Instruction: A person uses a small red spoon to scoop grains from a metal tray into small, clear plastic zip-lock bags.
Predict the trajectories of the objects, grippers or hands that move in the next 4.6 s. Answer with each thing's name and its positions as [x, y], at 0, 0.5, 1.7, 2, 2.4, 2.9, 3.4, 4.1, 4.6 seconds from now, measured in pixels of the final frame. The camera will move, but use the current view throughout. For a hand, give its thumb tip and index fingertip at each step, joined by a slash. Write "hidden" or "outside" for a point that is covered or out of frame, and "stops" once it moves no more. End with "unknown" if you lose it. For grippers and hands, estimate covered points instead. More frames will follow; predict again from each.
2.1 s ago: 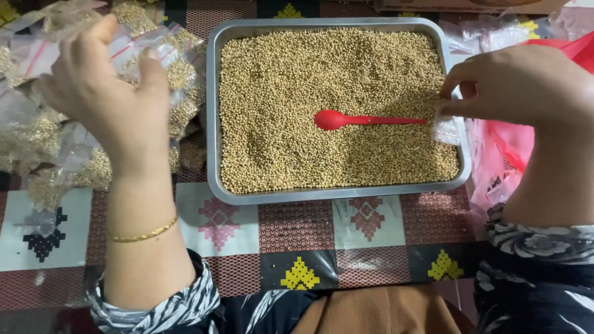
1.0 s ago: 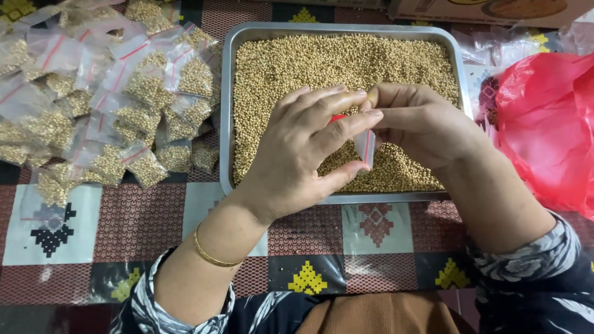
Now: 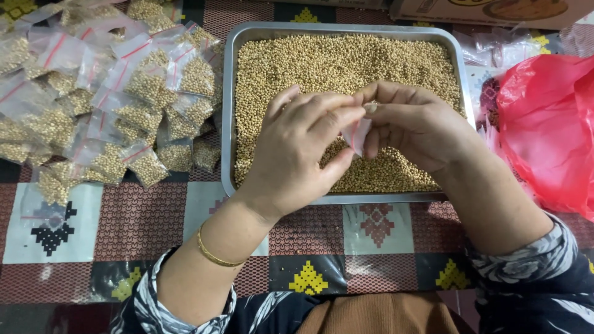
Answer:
small red plastic spoon: [379, 127] [379, 127] [379, 127] [379, 127] [379, 127] [376, 126] [373, 125] [425, 106] [413, 112]
small clear zip-lock bag: [357, 133] [339, 122] [350, 130] [354, 131] [346, 143] [338, 129] [328, 111] [318, 106] [322, 113]
left hand: [356, 151]/[360, 114] [346, 131]/[345, 102] [343, 122]/[347, 103] [338, 126]/[338, 122] [332, 128]/[333, 128] [359, 147]/[348, 106] [342, 129]/[332, 94] [329, 121]/[322, 92] [337, 127]/[328, 100]
right hand: [373, 110]/[358, 111] [352, 132]/[352, 126] [354, 128]/[356, 125] [358, 129]/[358, 117] [362, 134]/[353, 131] [364, 127]/[360, 125] [383, 130]/[385, 115] [458, 98]/[435, 103] [414, 117]/[402, 110]

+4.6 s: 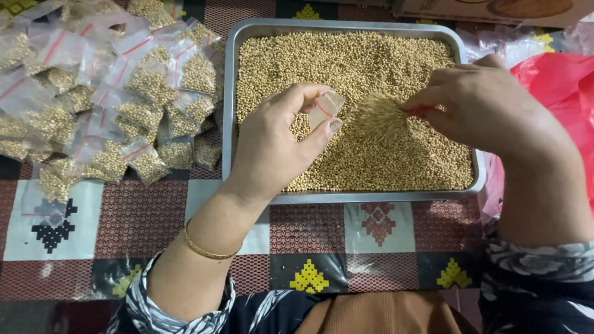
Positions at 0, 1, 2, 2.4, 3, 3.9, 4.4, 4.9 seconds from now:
small red plastic spoon: [416, 110] [401, 99] [388, 120] stops
small clear zip-lock bag: [325, 110] [332, 127] [343, 109] [342, 114] [343, 129] hidden hidden hidden
pile of grain-filled zip-lock bags: [112, 96] [112, 96] [112, 96] [112, 96] [112, 96] [112, 96] [112, 96] [76, 93]
left hand: [339, 125]/[330, 97] [346, 134]/[342, 112] [342, 119]/[353, 93] [332, 113]/[339, 110] [339, 126]/[340, 125] [230, 130]/[220, 110] [217, 118]/[219, 108] [218, 92]/[219, 72]
right hand: [417, 115]/[405, 108] [415, 97]/[401, 96] [353, 121]/[353, 113] [353, 120]/[356, 109] [351, 125]/[353, 119] [471, 95]/[471, 87] [482, 95]/[472, 96] [574, 95]/[579, 73]

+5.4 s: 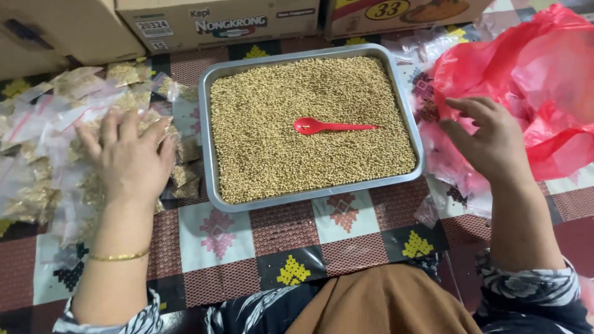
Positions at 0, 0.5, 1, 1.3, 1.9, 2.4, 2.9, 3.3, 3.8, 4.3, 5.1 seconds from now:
small red plastic spoon: [334, 126] [334, 126] [334, 126] [334, 126] [334, 126] [326, 106] [333, 112] [324, 86] [302, 85] [309, 113] [329, 112]
small clear zip-lock bag: hidden hidden [299, 99] [288, 88] [278, 94] [263, 92] [261, 95] [264, 99] [268, 105] [262, 103] [283, 109]
left hand: [172, 142]/[165, 125] [243, 134]/[235, 111] [294, 107]/[299, 105] [285, 99]/[286, 88] [296, 105]/[283, 80] [277, 100]/[261, 77] [274, 103]/[259, 80] [276, 107]/[260, 83] [275, 111]/[264, 89] [280, 107]/[267, 97] [279, 108]/[277, 108]
right hand: [444, 124]/[449, 101] [434, 112]/[437, 105] [314, 87]/[307, 87] [301, 97]/[304, 94] [303, 110]/[303, 90] [327, 102]/[329, 98] [325, 112]/[317, 102] [324, 79]/[313, 69] [296, 69]/[287, 66] [281, 121]/[282, 96] [291, 108]/[290, 102]

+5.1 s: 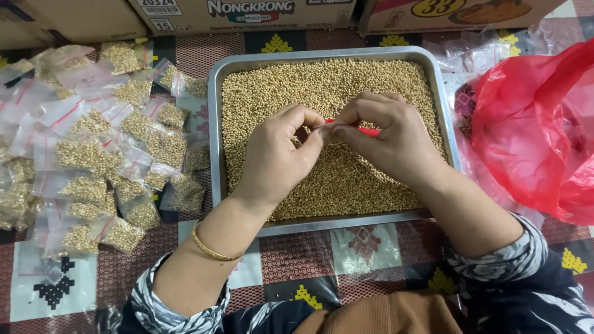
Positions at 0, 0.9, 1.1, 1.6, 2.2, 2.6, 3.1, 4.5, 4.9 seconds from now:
small clear zip-lock bag: [329, 135] [279, 107] [192, 109] [172, 102] stops
small clear zip-lock bag: hidden hidden hidden hidden [441, 63] [340, 125] [337, 109] [345, 118] [347, 122]
left hand: [324, 133]/[322, 133] [278, 95]/[282, 98] [178, 76]/[178, 78] [284, 106]/[276, 91] [349, 141]/[349, 130] [335, 134]/[338, 137] [325, 121]/[329, 119] [334, 129]/[337, 126] [337, 137]/[335, 137]
right hand: [338, 134]/[338, 127] [407, 90]/[405, 77] [487, 90]/[498, 75] [454, 107]/[450, 95] [458, 68]/[458, 57] [377, 129]/[372, 118] [358, 124]/[350, 122] [354, 131]/[345, 120] [357, 120]/[354, 119]

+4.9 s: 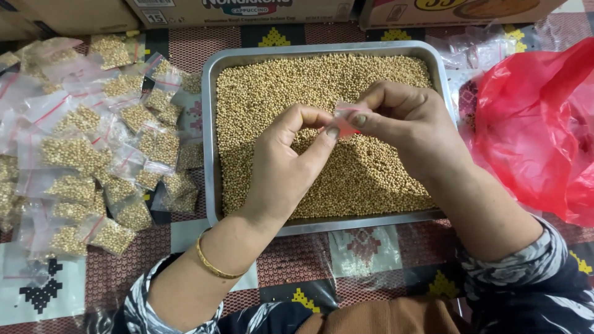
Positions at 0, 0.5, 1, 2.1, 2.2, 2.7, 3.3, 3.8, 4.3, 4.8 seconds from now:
small clear zip-lock bag: [348, 119] [349, 131] [340, 139] [325, 114] [323, 114] [349, 130] hidden hidden hidden hidden
small clear zip-lock bag: hidden hidden hidden hidden hidden hidden hidden hidden [380, 112] [342, 115]
left hand: [337, 135]/[334, 135] [338, 135]/[343, 119] [326, 128]/[324, 127] [338, 132]/[330, 108] [335, 131]/[325, 105] [356, 151]/[364, 122] [340, 136]/[343, 112] [342, 137]/[345, 122] [352, 144]/[345, 114] [323, 121]/[323, 127]
right hand: [358, 117]/[355, 116] [354, 136]/[355, 129] [360, 121]/[340, 110] [366, 113]/[357, 102] [366, 125]/[367, 113] [356, 143]/[341, 136] [469, 83]/[477, 62] [466, 88]/[476, 79] [398, 119]/[391, 108] [369, 133]/[363, 124]

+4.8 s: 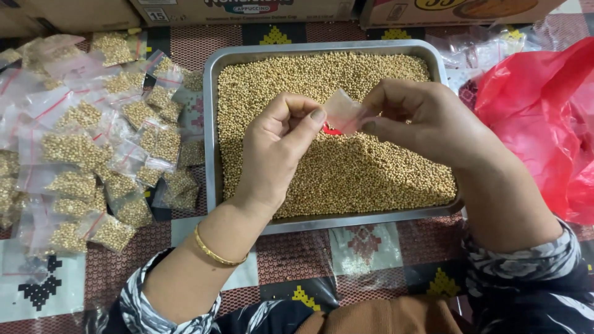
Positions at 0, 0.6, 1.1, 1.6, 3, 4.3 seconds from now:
small red plastic spoon: [334, 131] [334, 131] [353, 131] [368, 132] [409, 94] [405, 107]
small clear zip-lock bag: [343, 111] [344, 118] [344, 127] [335, 120] [323, 110] [336, 124]
left hand: [323, 117]/[323, 122] [346, 131]/[332, 84] [350, 147]/[344, 104] [340, 136]/[328, 100] [329, 123]/[317, 103] [343, 129]/[334, 122]
right hand: [368, 129]/[363, 120] [367, 116]/[365, 114] [365, 120]/[356, 118] [371, 139]/[373, 116] [422, 94]/[425, 81] [431, 110]/[424, 104]

